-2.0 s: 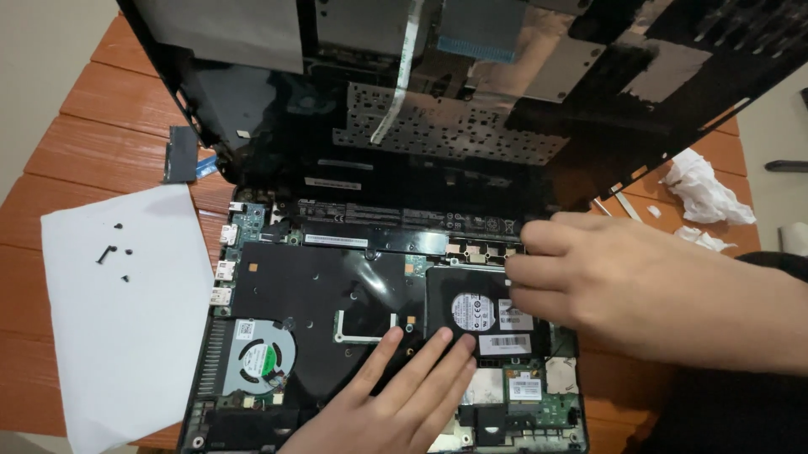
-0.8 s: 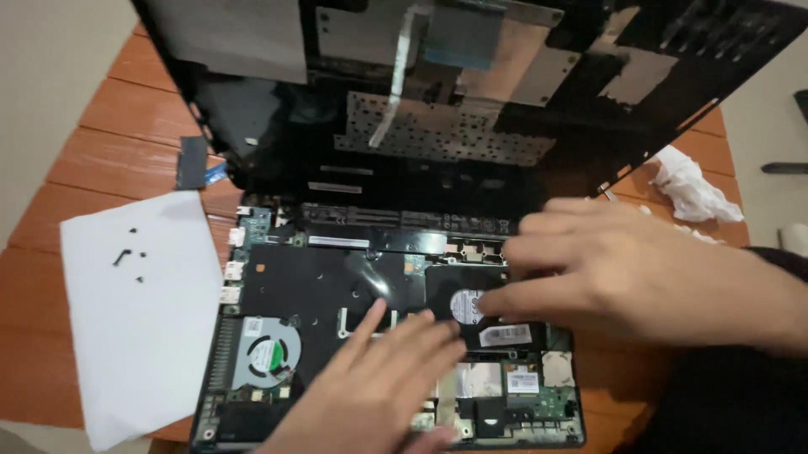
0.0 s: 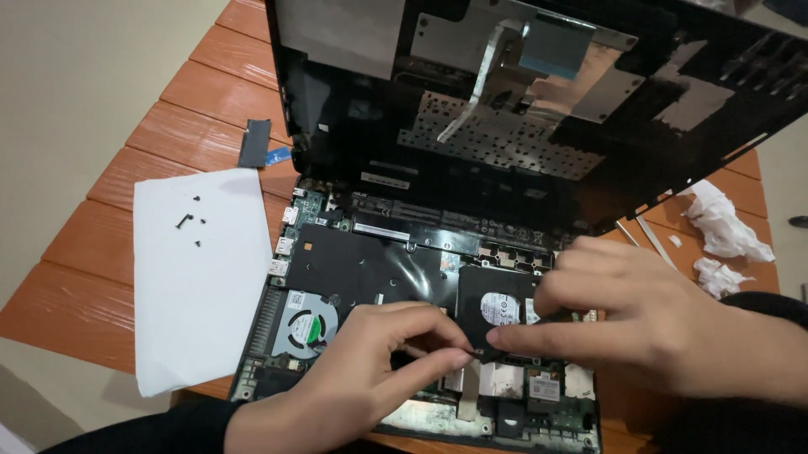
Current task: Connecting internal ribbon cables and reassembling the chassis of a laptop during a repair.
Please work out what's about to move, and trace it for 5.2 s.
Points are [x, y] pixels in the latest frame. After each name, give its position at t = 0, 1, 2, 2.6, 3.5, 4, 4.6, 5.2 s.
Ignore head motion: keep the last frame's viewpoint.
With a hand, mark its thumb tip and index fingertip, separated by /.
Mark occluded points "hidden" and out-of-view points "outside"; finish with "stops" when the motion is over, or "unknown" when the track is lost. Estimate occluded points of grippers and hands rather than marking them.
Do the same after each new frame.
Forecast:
thin black antenna wire: hidden hidden [538, 313] [525, 311] [540, 307] [555, 306] [557, 308] [576, 315]
left hand: [466, 351]/[474, 358] [446, 340]/[451, 352] [479, 427]/[491, 347] [466, 402]/[482, 359] [461, 444]/[489, 356] [472, 419]/[486, 354] [468, 416]/[488, 353] [467, 410]/[485, 356]
right hand: [557, 331]/[492, 329] [507, 333]/[493, 309] [580, 329]/[567, 316] [555, 336]/[555, 322] [585, 325]/[571, 315] [596, 324]/[598, 319] [604, 333]/[591, 319] [612, 306]/[573, 288]

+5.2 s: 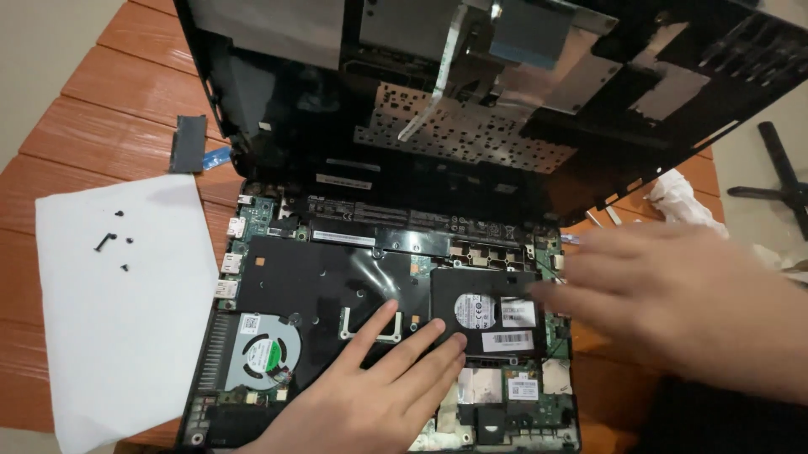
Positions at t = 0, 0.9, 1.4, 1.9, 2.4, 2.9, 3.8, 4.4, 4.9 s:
black tweezers: hidden hidden hidden [650, 321] [615, 234] [581, 244] [688, 203] [584, 225] [606, 283]
thin black antenna wire: [550, 315] [485, 306] [508, 300] [558, 320] [558, 320] hidden hidden hidden hidden
left hand: [445, 427]/[461, 366] [433, 404]/[453, 371] [432, 420]/[461, 369] [440, 419]/[466, 358] [436, 419]/[461, 361] [437, 418]/[463, 359] outside/[459, 366] outside/[405, 399] outside/[307, 404]
right hand: [585, 305]/[546, 287] [521, 311]/[535, 323] [555, 334]/[529, 302] [698, 296]/[656, 292] [623, 232]/[611, 236] [588, 257]/[585, 252] [720, 240]/[733, 237] [575, 239]/[584, 228] [729, 215]/outside

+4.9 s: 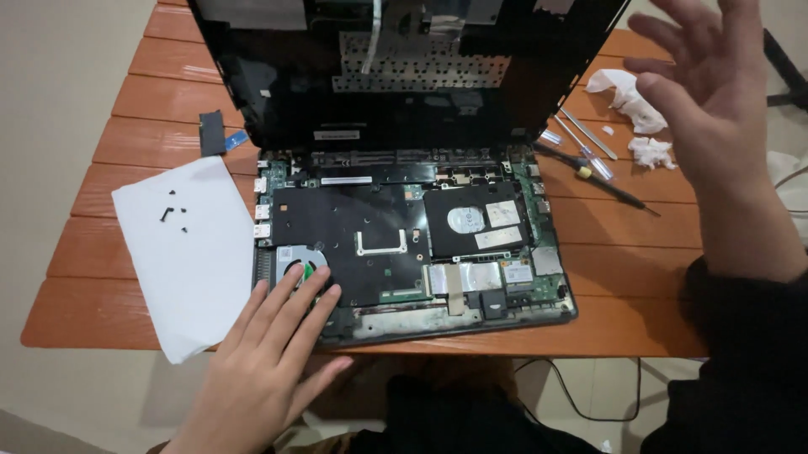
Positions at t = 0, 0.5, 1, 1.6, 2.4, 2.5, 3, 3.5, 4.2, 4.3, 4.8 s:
thin black antenna wire: hidden hidden hidden hidden [533, 211] [531, 212] [529, 212] [528, 216] [524, 246] stops
left hand: [353, 365]/[338, 287] [348, 362]/[340, 292] [311, 371]/[299, 301] [416, 313]/[437, 276] [449, 235]/[473, 236] [448, 240]/[483, 228] [451, 249]/[483, 233] [459, 257]/[484, 238] [449, 260]/[485, 230] [447, 260]/[484, 231] [454, 258]/[486, 231]
right hand: [645, 73]/outside [627, 52]/outside [587, 158]/[577, 144] [545, 190]/[532, 180] [552, 199]/[537, 193] [551, 196]/[537, 191] [546, 198]/[533, 195] [545, 206]/[524, 206] [532, 255]/[524, 250] [530, 253]/[524, 251] [525, 250]/[523, 246]

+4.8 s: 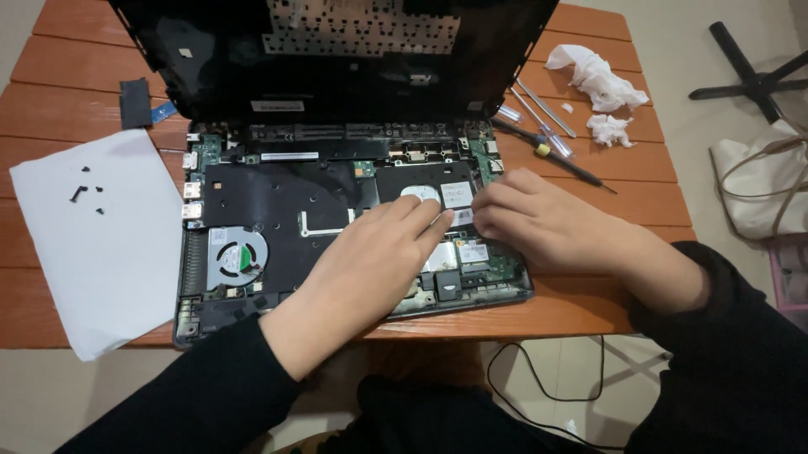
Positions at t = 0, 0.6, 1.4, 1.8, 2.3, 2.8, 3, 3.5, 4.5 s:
thin black antenna wire: [478, 227] [487, 209] [487, 195] [488, 191] [489, 201] hidden hidden hidden [468, 214]
left hand: [413, 243]/[445, 213] [407, 242]/[445, 214] [453, 231]/[468, 176] [456, 223]/[475, 176] [432, 217]/[470, 185] [434, 216]/[468, 172] [417, 161]/[452, 111] [423, 245]/[440, 188] [454, 292]/[466, 225]
right hand: [485, 232]/[484, 229] [562, 127]/[519, 131] [530, 177]/[504, 201] [528, 174]/[509, 202] [608, 123]/[594, 135] [513, 224]/[477, 192] [509, 230]/[475, 195] [499, 215]/[472, 189] [489, 210]/[469, 221]

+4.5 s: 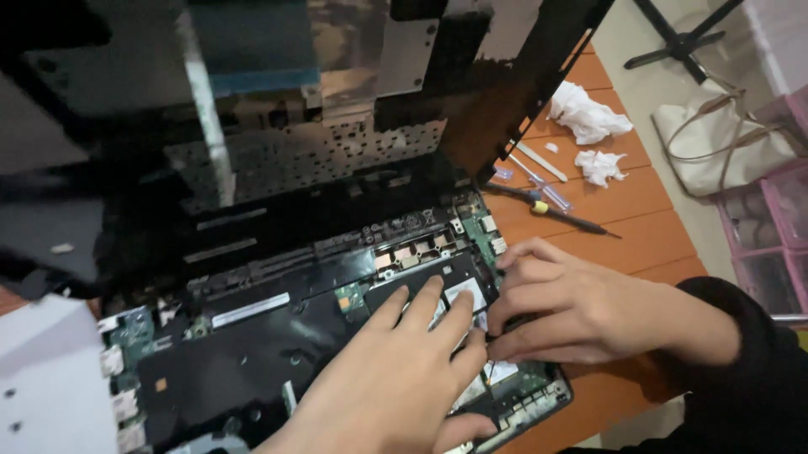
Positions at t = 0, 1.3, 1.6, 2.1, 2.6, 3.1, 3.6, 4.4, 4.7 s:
thin black antenna wire: [489, 347] [501, 314] [499, 318] stops
left hand: [486, 428]/[477, 333] [476, 428]/[504, 324] [474, 426]/[491, 336] [472, 425]/[494, 333] [474, 426]/[491, 338] [475, 425]/[487, 341] [473, 426]/[486, 341] [479, 428]/[487, 345] [489, 436]/[503, 345]
right hand: [521, 357]/[493, 357] [523, 306]/[502, 313] [523, 309]/[500, 320] [523, 310]/[499, 319] [522, 311]/[498, 318] [524, 312]/[497, 320] [523, 308]/[502, 319] [523, 313]/[500, 319] [524, 316]/[500, 321]

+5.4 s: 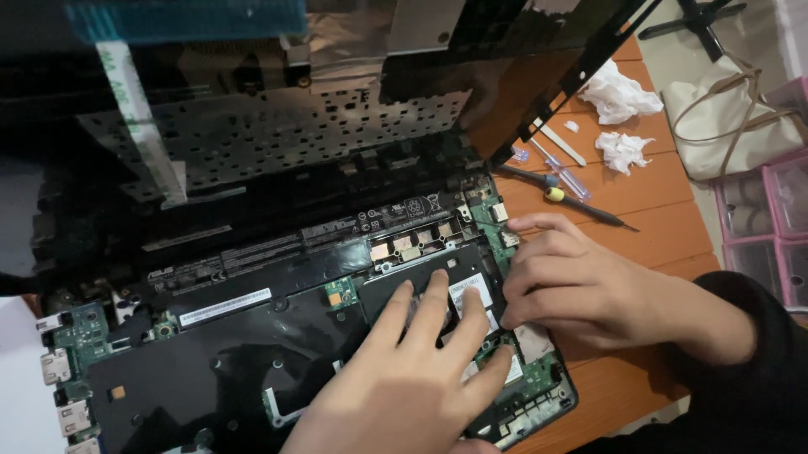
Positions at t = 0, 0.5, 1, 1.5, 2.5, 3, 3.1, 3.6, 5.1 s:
left hand: [489, 453]/[500, 346] outside/[498, 347] [496, 453]/[510, 349] [481, 451]/[508, 351] [456, 442]/[501, 361] outside/[494, 366] outside/[494, 364] outside/[495, 360] outside/[494, 361]
right hand: [537, 324]/[505, 324] [528, 323]/[506, 320] [525, 324]/[510, 320] [541, 337]/[519, 332] [524, 332]/[511, 329] [519, 330]/[499, 334] [520, 332]/[502, 334] [517, 327]/[500, 333] [518, 324]/[500, 332]

